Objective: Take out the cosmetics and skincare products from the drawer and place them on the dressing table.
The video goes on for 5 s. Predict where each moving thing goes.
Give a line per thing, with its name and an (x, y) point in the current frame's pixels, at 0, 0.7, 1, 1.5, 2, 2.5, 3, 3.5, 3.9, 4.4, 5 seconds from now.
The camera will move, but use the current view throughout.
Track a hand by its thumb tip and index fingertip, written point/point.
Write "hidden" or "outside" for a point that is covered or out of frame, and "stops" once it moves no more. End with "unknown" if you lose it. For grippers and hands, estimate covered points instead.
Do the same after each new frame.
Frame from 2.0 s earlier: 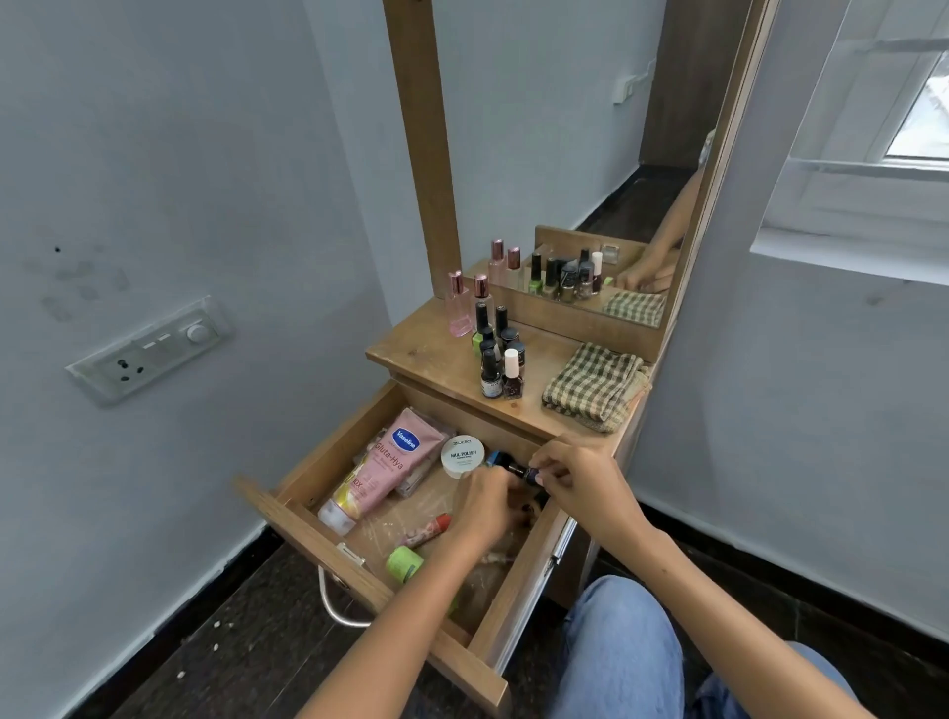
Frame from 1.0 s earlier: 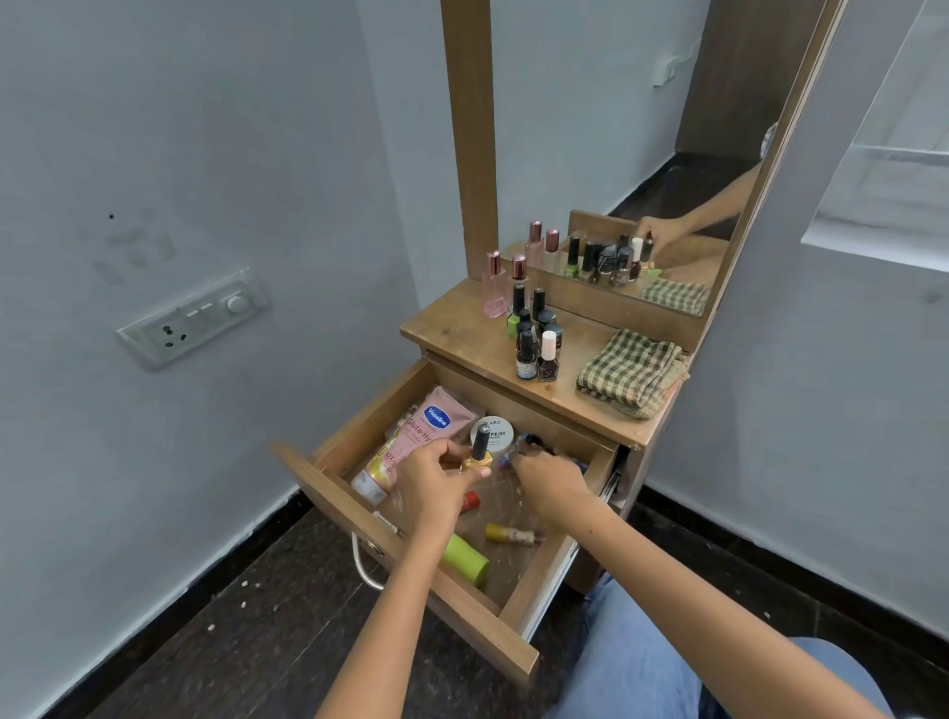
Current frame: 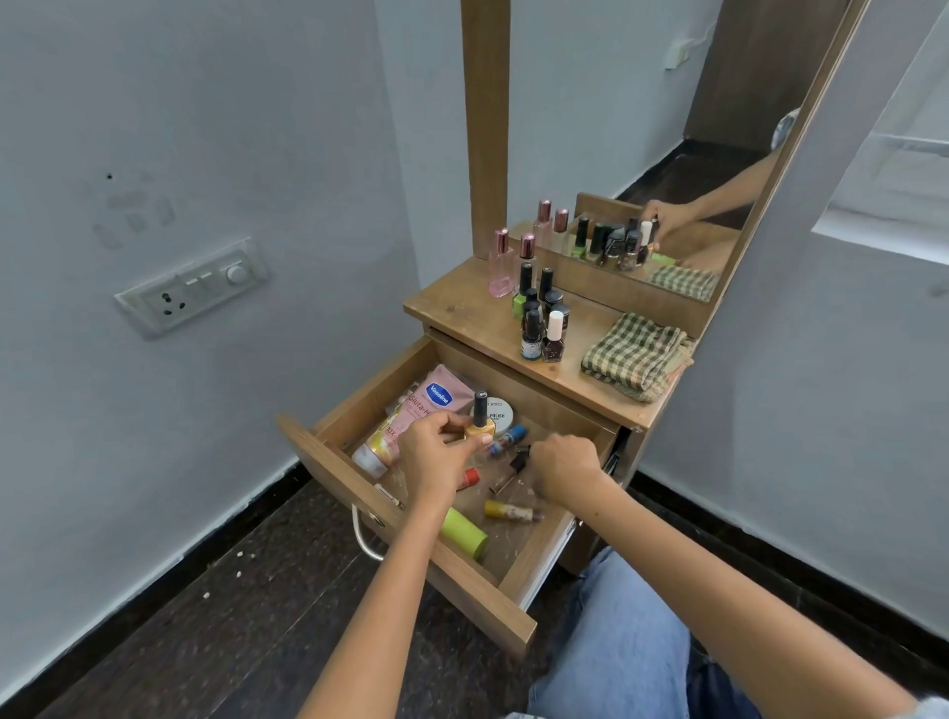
yellow nail polish with black cap: (480, 421) (456, 414) (465, 406) (499, 330) (512, 319) stops
yellow lip balm stick: (510, 511) (492, 501) (510, 429) (565, 344) (559, 337) stops
small dark blue spray bottle: hidden (556, 448) (556, 448) (556, 448) (556, 448) (556, 448) (556, 448) (545, 452) (539, 448) (516, 448) (564, 354)
brown nail polish with black cap: (509, 474) (509, 474) (509, 474) (509, 474) (509, 474) (509, 474) (509, 474) (513, 468) (484, 426) (468, 412) (492, 395)
left hand: (490, 439)/(477, 424) (468, 438)/(453, 424) (479, 427)/(462, 411) (508, 347)/(494, 334) (513, 338)/(508, 325) (511, 341)/(507, 324) (512, 412)/(511, 392) (507, 461)/(500, 446) (494, 435)/(485, 421) (482, 423)/(469, 408) (506, 404)/(491, 393)
right hand: (542, 468)/(542, 460) (503, 497)/(504, 473) (514, 436)/(515, 425) (563, 348)/(570, 344) (553, 345)/(566, 336) (549, 354)/(566, 343) (542, 438)/(541, 417) (545, 454)/(532, 440) (558, 445)/(546, 435) (531, 456)/(523, 438) (554, 364)/(571, 352)

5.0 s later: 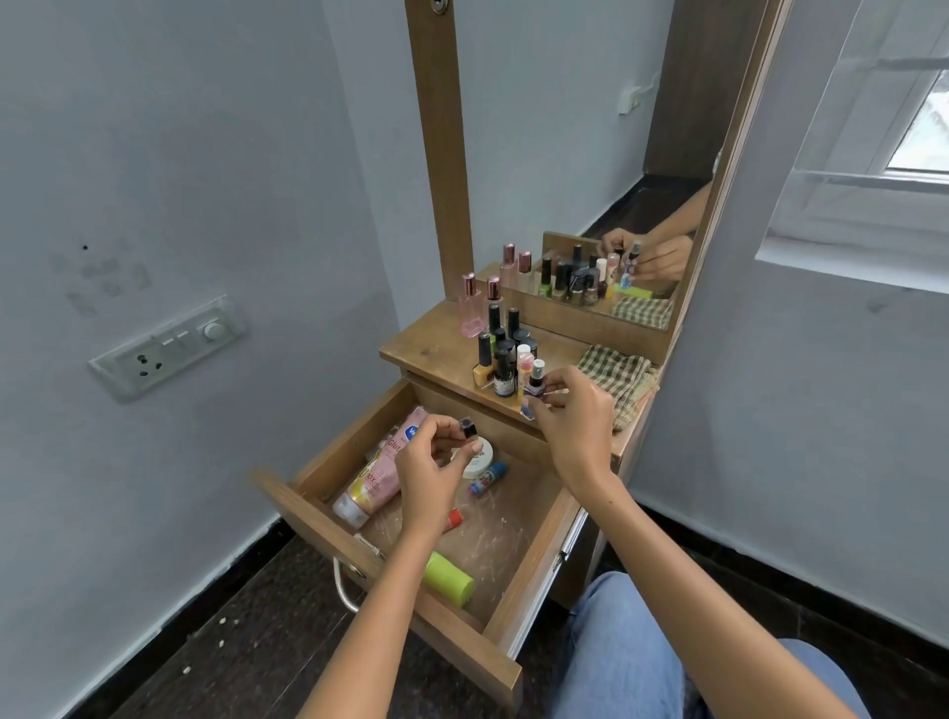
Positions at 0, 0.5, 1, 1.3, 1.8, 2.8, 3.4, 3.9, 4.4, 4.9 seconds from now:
brown nail polish with black cap: (464, 436) (488, 396) (476, 385) (443, 362) (470, 356) stops
blue lip balm stick: (488, 476) (488, 476) (488, 476) (488, 476) (488, 476) (477, 488) (439, 474) (402, 476) (443, 437) (507, 394)
red lip balm stick: (451, 520) (451, 520) (451, 520) (451, 520) (451, 520) (451, 520) (451, 520) (478, 479) (501, 443) (556, 392)
left hand: (481, 444)/(465, 434) (505, 407)/(489, 392) (490, 399)/(476, 383) (456, 369)/(444, 357) (467, 369)/(468, 353) (453, 467)/(460, 448) (442, 476)/(433, 450) (406, 472)/(397, 451) (451, 442)/(443, 425) (514, 397)/(500, 380)
right hand: (524, 400)/(540, 387) (529, 387)/(546, 376) (530, 409)/(540, 395) (501, 439)/(505, 437) (504, 455)/(505, 451) (489, 476)/(486, 468) (437, 488)/(435, 466) (441, 526)/(437, 526) (511, 461)/(511, 440) (548, 412)/(557, 402)

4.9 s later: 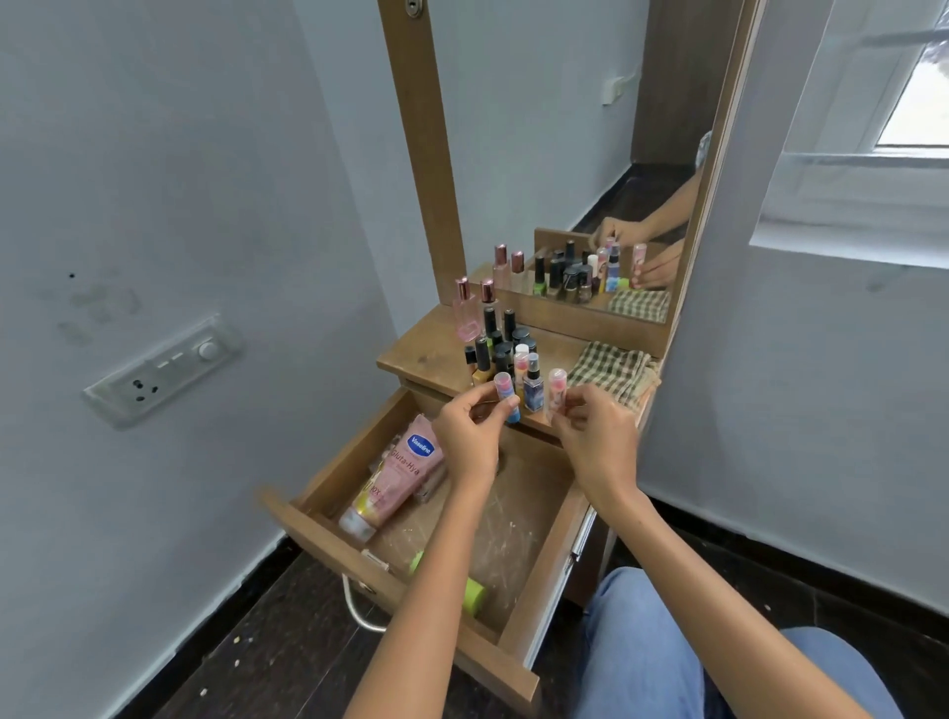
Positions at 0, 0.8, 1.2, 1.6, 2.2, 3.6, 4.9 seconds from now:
blue lip balm stick: (507, 397) (516, 387) stops
round white cream jar: (468, 462) (468, 462) (468, 462) (468, 462) (473, 458) (597, 399) (552, 351)
lime green cylindrical bottle: (461, 589) (461, 589) (461, 589) (461, 589) (461, 589) (447, 430) (438, 338)
left hand: (514, 401)/(499, 384) (524, 391)/(511, 374) (524, 396)/(510, 377) (523, 403)/(513, 384) (466, 474)/(450, 441) (450, 424)/(424, 403) (448, 339)/(429, 325)
right hand: (549, 413)/(558, 403) (547, 421)/(558, 408) (545, 443)/(547, 434) (546, 446)/(547, 437) (483, 487)/(467, 458) (577, 413)/(589, 386) (519, 387)/(503, 380)

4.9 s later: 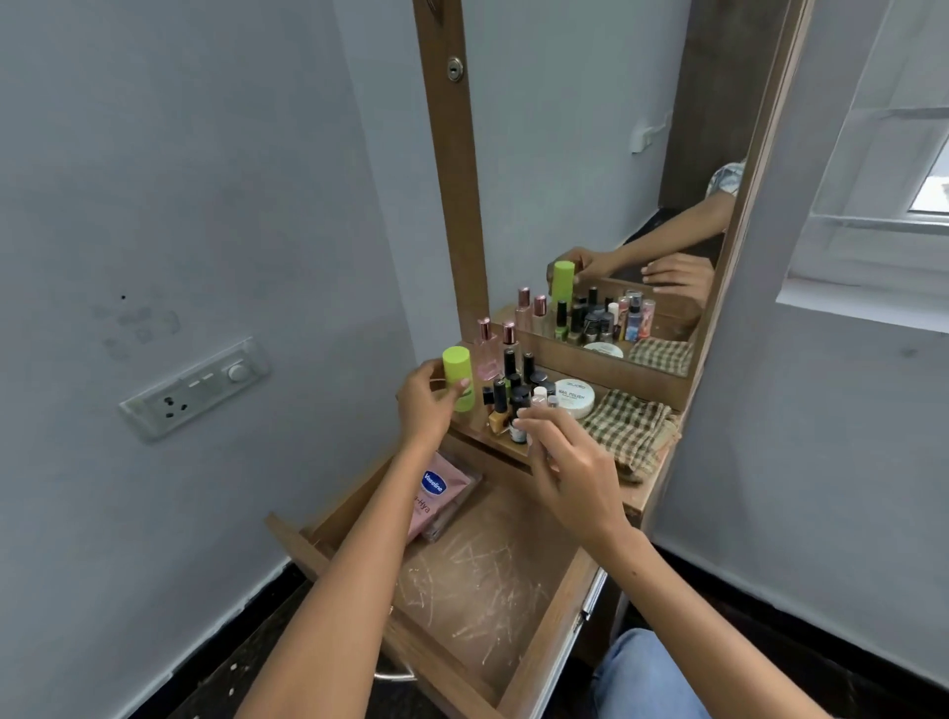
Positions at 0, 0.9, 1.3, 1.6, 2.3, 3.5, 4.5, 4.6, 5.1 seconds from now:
pink Vaseline lotion tube: (429, 494) (429, 494) (389, 502) (335, 492) (395, 437) (394, 337) (409, 335) stops
left hand: (468, 380)/(450, 363) (438, 474)/(422, 448) (436, 506)/(415, 486) (453, 468)/(399, 439) (463, 434)/(447, 410) (451, 391)/(426, 364) (453, 394)/(445, 387) (453, 394)/(447, 387) (438, 476)/(424, 464)
right hand: (535, 435)/(520, 426) (512, 494)/(496, 489) (496, 533)/(486, 528) (440, 514)/(455, 477) (466, 446)/(478, 407) (454, 405)/(453, 370) (490, 456)/(474, 437) (494, 461)/(478, 442) (488, 487)/(473, 477)

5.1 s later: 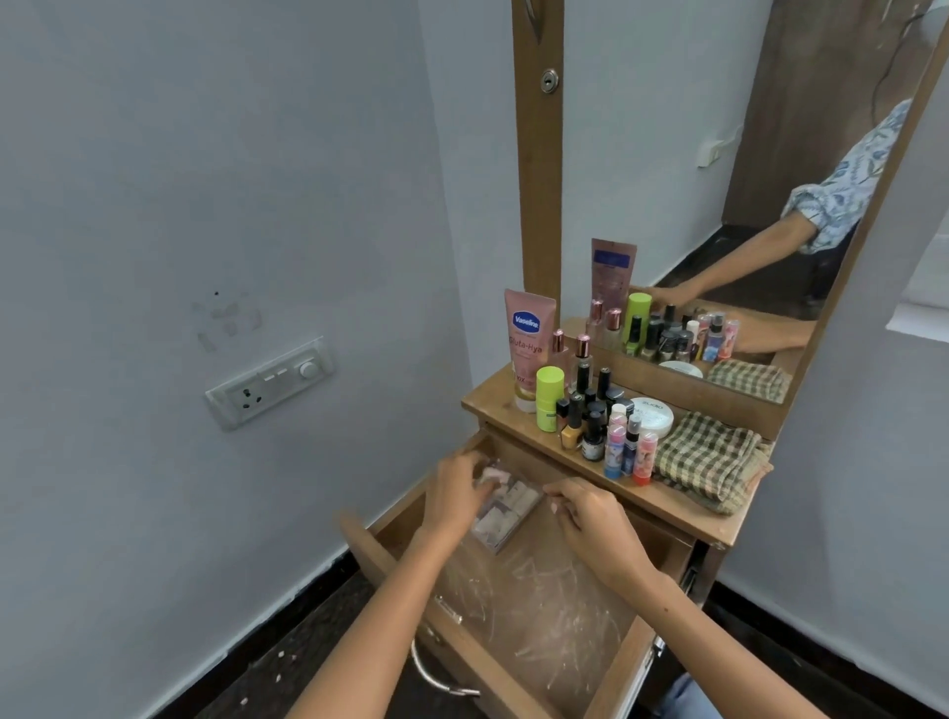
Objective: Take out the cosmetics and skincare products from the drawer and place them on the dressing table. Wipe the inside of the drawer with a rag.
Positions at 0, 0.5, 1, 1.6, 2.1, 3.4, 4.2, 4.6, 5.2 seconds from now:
clear plastic box of false nails: (503, 508) (508, 503) (512, 502) (481, 411) (491, 408) stops
checkered rag: (710, 461) (710, 461) (710, 461) (710, 461) (710, 461) (710, 461) (724, 468) (729, 475) (574, 556)
left hand: (506, 486)/(490, 472) (511, 544)/(483, 502) (528, 534)/(483, 492) (488, 439)/(450, 404) (487, 445)/(467, 405) (496, 438)/(469, 407) (689, 564)/(669, 492) (691, 568)/(670, 493) (523, 637)/(513, 547)
right hand: (560, 502)/(544, 490) (563, 538)/(551, 516) (561, 542)/(551, 525) (502, 460)/(491, 413) (512, 448)/(498, 414) (531, 454)/(508, 413) (696, 501)/(708, 472) (706, 508)/(700, 463) (583, 491)/(580, 500)

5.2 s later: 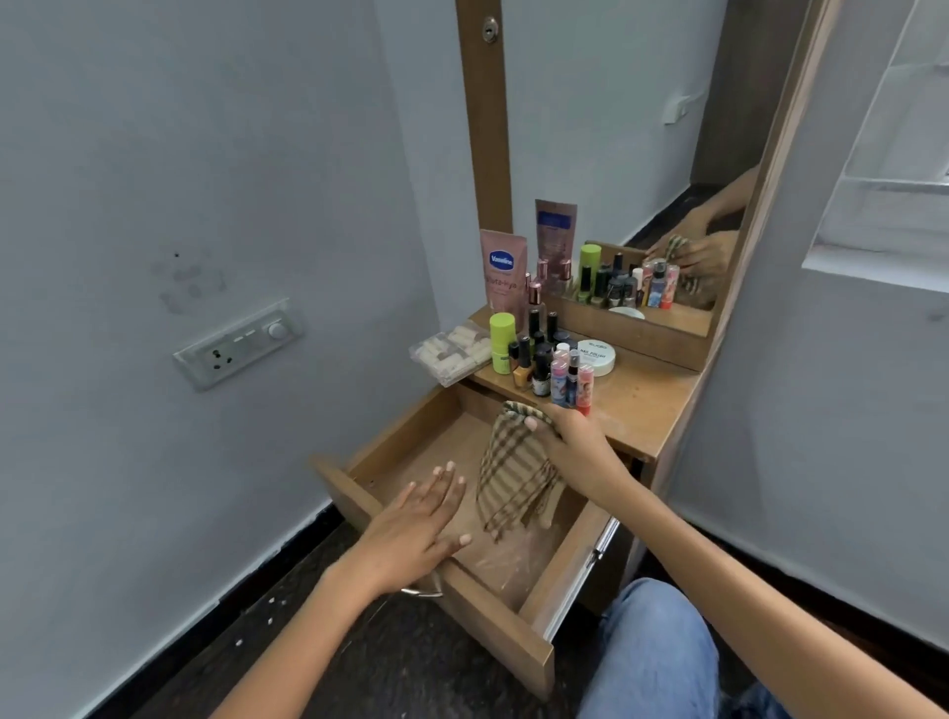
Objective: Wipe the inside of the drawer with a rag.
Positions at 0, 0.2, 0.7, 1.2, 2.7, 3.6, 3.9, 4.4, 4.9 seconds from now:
checkered rag: (517, 471) (497, 454) (456, 493) (454, 485) (419, 491) (473, 478) (485, 461) (470, 484) (498, 473)
left hand: (472, 538)/(467, 471) (466, 538)/(456, 475) (431, 532)/(384, 467) (422, 534)/(385, 472) (403, 531)/(375, 470) (420, 521)/(415, 470) stops
right hand: (525, 417)/(524, 426) (514, 463)/(504, 454) (450, 525)/(438, 490) (457, 508)/(433, 482) (419, 521)/(389, 504) (462, 519)/(458, 476) (464, 492)/(477, 450) (451, 513)/(456, 472) (473, 497)/(476, 462)

